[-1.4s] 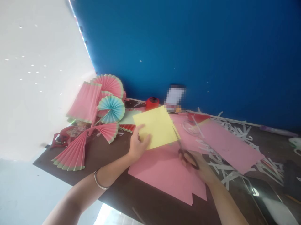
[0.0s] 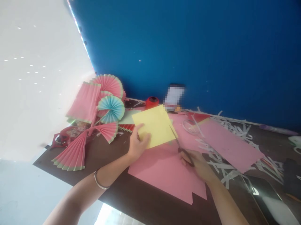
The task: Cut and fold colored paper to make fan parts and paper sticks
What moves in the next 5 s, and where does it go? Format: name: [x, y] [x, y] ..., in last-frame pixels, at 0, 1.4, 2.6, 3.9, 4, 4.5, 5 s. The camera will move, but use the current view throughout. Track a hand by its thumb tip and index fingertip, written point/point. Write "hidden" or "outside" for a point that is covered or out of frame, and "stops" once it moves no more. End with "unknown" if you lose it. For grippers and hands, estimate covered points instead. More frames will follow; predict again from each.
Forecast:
yellow paper sheet: [154, 126] [153, 126] [154, 128] [157, 130] [157, 130] [158, 131] [159, 132]

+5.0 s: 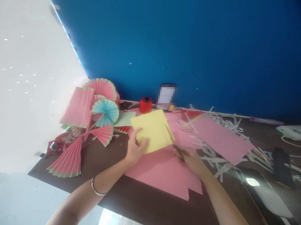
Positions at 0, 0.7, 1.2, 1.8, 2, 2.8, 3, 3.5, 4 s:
yellow paper sheet: [152, 131] [153, 132] [154, 133] [155, 133] [156, 135] [156, 134] [156, 134] [157, 135] [157, 136]
left hand: [147, 138]/[142, 129] [148, 139]/[143, 130] [148, 140]/[144, 130] [149, 141]/[145, 131] [150, 142]/[146, 132] stops

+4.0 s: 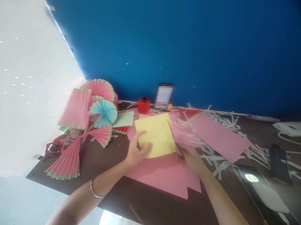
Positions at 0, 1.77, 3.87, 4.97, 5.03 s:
yellow paper sheet: [156, 136] [159, 140] [163, 145] stops
black-handled scissors: [175, 142] [178, 142] [182, 141] hidden hidden
left hand: [150, 143]/[145, 132] [152, 148]/[148, 136] [155, 151]/[151, 138] stops
right hand: [174, 144]/[180, 156] [177, 144]/[180, 154] [180, 144]/[182, 153] unknown

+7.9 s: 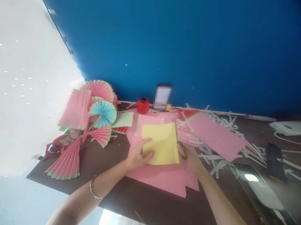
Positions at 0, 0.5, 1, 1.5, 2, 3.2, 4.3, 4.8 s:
yellow paper sheet: [160, 144] [160, 143] [161, 144] [161, 144] [160, 144] [152, 134] [146, 129] [146, 130]
black-handled scissors: hidden hidden hidden [178, 141] [177, 140] hidden [172, 148] [171, 149]
left hand: [152, 151]/[151, 140] [152, 150]/[150, 139] [152, 151]/[150, 139] [152, 151]/[150, 139] [152, 150]/[150, 138] [146, 142]/[142, 132] [141, 136]/[136, 128] [141, 136]/[136, 129]

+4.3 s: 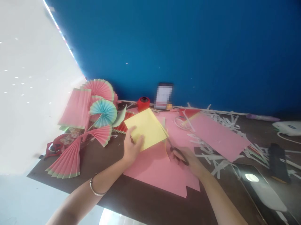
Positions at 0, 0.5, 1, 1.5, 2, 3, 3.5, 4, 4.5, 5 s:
right hand: [172, 148]/[176, 161] [172, 148]/[175, 161] [173, 148]/[175, 161] [173, 147]/[177, 161] [172, 148]/[180, 160] [172, 147]/[183, 157] [172, 148]/[182, 158] [172, 148]/[182, 156] [171, 148]/[180, 158] [172, 146]/[178, 158]

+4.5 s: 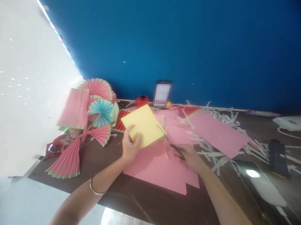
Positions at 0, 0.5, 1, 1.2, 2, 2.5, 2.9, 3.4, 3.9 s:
yellow paper sheet: [143, 126] [144, 125] [148, 128] [150, 130] stops
left hand: [140, 134]/[133, 125] [140, 133]/[133, 125] [143, 137]/[137, 128] [144, 139]/[139, 129] stops

